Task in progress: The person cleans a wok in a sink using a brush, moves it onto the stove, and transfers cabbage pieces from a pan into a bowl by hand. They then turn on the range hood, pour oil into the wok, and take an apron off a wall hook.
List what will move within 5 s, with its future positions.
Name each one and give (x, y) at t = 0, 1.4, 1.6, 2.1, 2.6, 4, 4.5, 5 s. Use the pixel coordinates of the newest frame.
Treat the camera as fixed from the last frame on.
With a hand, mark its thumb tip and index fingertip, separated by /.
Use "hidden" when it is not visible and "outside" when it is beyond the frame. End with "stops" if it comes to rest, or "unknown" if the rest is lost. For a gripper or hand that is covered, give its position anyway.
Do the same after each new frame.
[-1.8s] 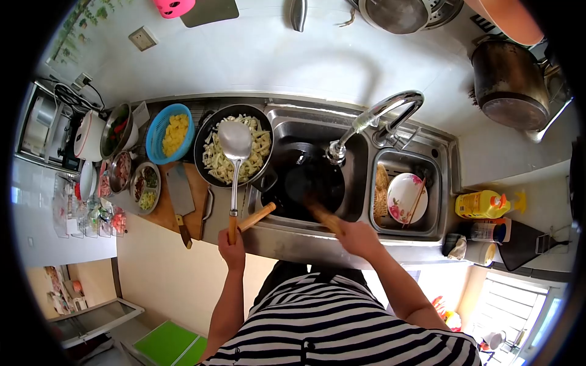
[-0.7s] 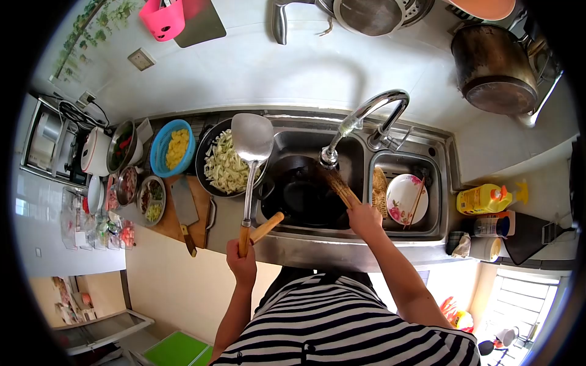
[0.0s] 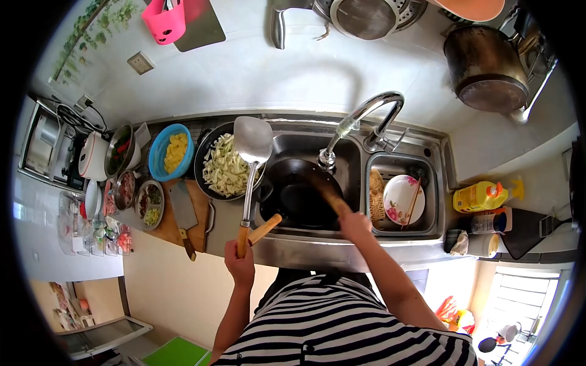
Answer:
metal spatula with wooden handle: (251, 183) (297, 208) (302, 205) (302, 206) (292, 221) (251, 196) (244, 195) (242, 195)
bamboo pot brush: (329, 194) (371, 155) (372, 160) (374, 162) (371, 157) (334, 217) (328, 224) (318, 220)
left hand: (247, 244)/(244, 245) (278, 252)/(274, 245) (287, 240)/(283, 231) (289, 226)/(291, 230) (266, 268)/(261, 261) (237, 247)/(234, 242) stops
right hand: (339, 220)/(342, 208) (410, 157)/(410, 147) (414, 160)/(412, 148) (415, 166)/(413, 155) (411, 160)/(410, 152) (352, 231)/(349, 214) (342, 241)/(340, 222) (331, 238)/(332, 222)

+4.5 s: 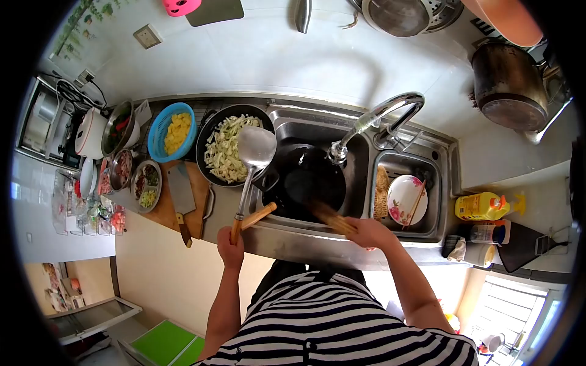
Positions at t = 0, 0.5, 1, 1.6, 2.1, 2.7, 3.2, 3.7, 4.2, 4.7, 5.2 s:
black wok with wooden handle: (305, 181) (304, 181) (306, 182) (319, 186) (321, 185) (323, 185) (320, 185) (318, 188) (325, 188) (326, 195) (326, 197)
metal spatula with wooden handle: (248, 183) (246, 182) (253, 184) (292, 182) (298, 170) (302, 170) (297, 173) (300, 176) (297, 187) (296, 181) (300, 180)
bamboo pot brush: (333, 220) (324, 214) (316, 201) (321, 203) (336, 194) (356, 185) (336, 196) (344, 191) (383, 217) (405, 248) (411, 255)
left hand: (238, 234)/(234, 231) (238, 235)/(234, 231) (241, 238)/(238, 234) (260, 244)/(257, 241) (263, 237)/(258, 233) (263, 236)/(258, 233) (260, 236)/(257, 233) (258, 241)/(255, 236) (259, 243)/(254, 241) (266, 246)/(260, 243) (276, 248)/(270, 242)
right hand: (347, 238)/(346, 219) (336, 234)/(337, 218) (335, 233)/(340, 215) (338, 219)/(338, 205) (349, 215)/(350, 202) (364, 202)/(366, 189) (350, 215)/(351, 201) (355, 214)/(358, 201) (378, 265)/(395, 248) (395, 295)/(414, 285) (407, 296)/(426, 289)

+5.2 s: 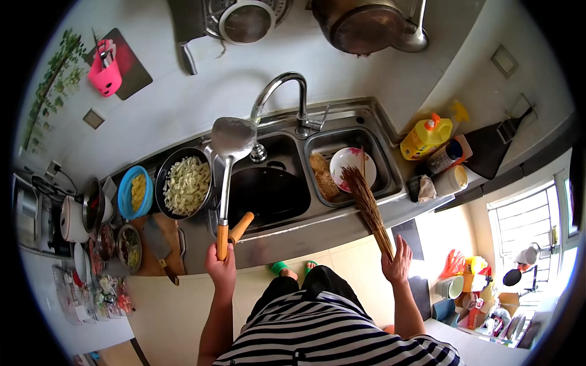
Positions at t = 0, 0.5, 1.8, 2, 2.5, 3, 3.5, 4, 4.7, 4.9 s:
black wok with wooden handle: (267, 196) (257, 201) outside outside outside hidden hidden outside stops
metal spatula with wooden handle: (226, 183) (239, 185) outside outside outside hidden outside outside stops
left hand: (229, 245)/(223, 243) (243, 249)/(234, 246) outside outside outside outside outside outside outside outside
right hand: (389, 251)/(402, 235) (245, 224)/(235, 233) outside outside outside outside outside outside stops

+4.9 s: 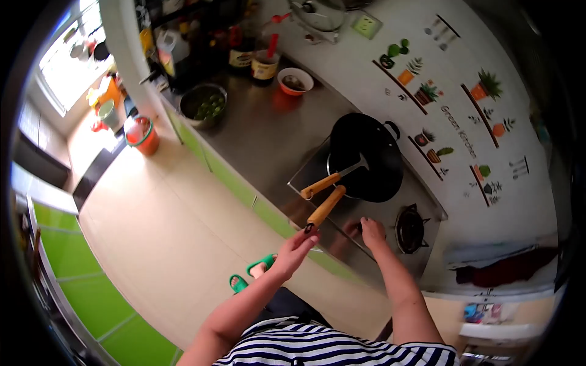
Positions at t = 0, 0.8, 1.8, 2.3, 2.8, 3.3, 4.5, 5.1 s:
metal spatula with wooden handle: (337, 176) (337, 176) (337, 176) (337, 176) (337, 176) (359, 189) (380, 178) (377, 187)
left hand: (312, 235)/(316, 231) (321, 262)/(316, 237) (227, 285)/(230, 278) (232, 293)/(237, 286) (228, 299)/(231, 290) (217, 307)/(219, 298) (286, 257)/(284, 248) (250, 230)/(252, 222)
right hand: (365, 224)/(364, 224) (363, 222)/(364, 224) (369, 224)/(369, 225) (368, 226)/(367, 226) (328, 217)/(336, 211) (337, 213)/(342, 210) (387, 213)/(387, 203) (388, 220)/(392, 215)

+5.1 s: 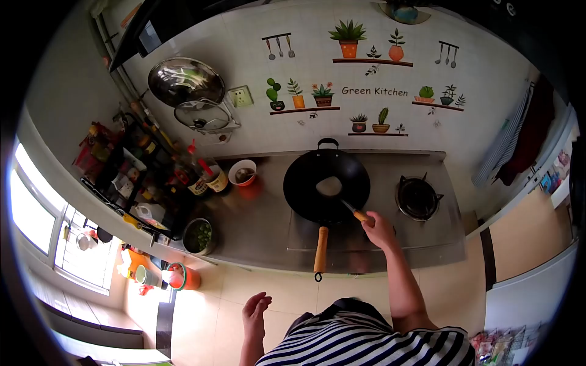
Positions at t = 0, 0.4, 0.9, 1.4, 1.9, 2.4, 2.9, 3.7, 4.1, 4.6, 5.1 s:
metal spatula with wooden handle: (344, 201) (349, 217) (349, 220) (347, 217) (345, 216) (345, 215) (354, 206) (351, 212) (350, 211) (342, 206) (337, 209)
right hand: (365, 222)/(369, 213) (361, 234)/(365, 228) (379, 228)/(376, 228) (375, 225)/(373, 224) (370, 224)/(368, 222) (362, 230)/(365, 222) (373, 218)/(374, 213) (376, 222)/(376, 219) (376, 225)/(376, 221) (359, 238)/(354, 236) (348, 241)/(348, 237)

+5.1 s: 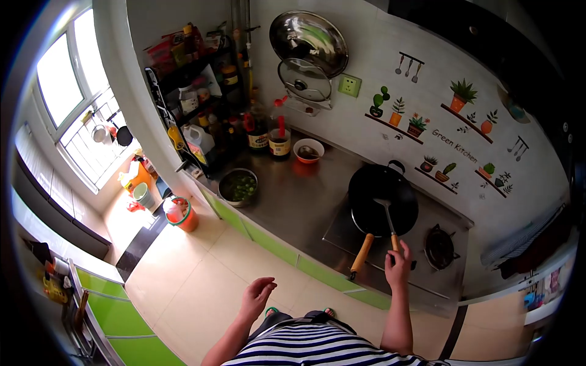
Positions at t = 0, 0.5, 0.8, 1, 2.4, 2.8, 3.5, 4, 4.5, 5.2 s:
left hand: (272, 285)/(273, 280) (231, 284)/(234, 279) (201, 286)/(203, 281) (190, 289)/(192, 285) outside outside unknown
right hand: (390, 256)/(391, 252) (342, 246)/(344, 244) (292, 237)/(293, 236) (255, 230)/(255, 230) outside outside unknown

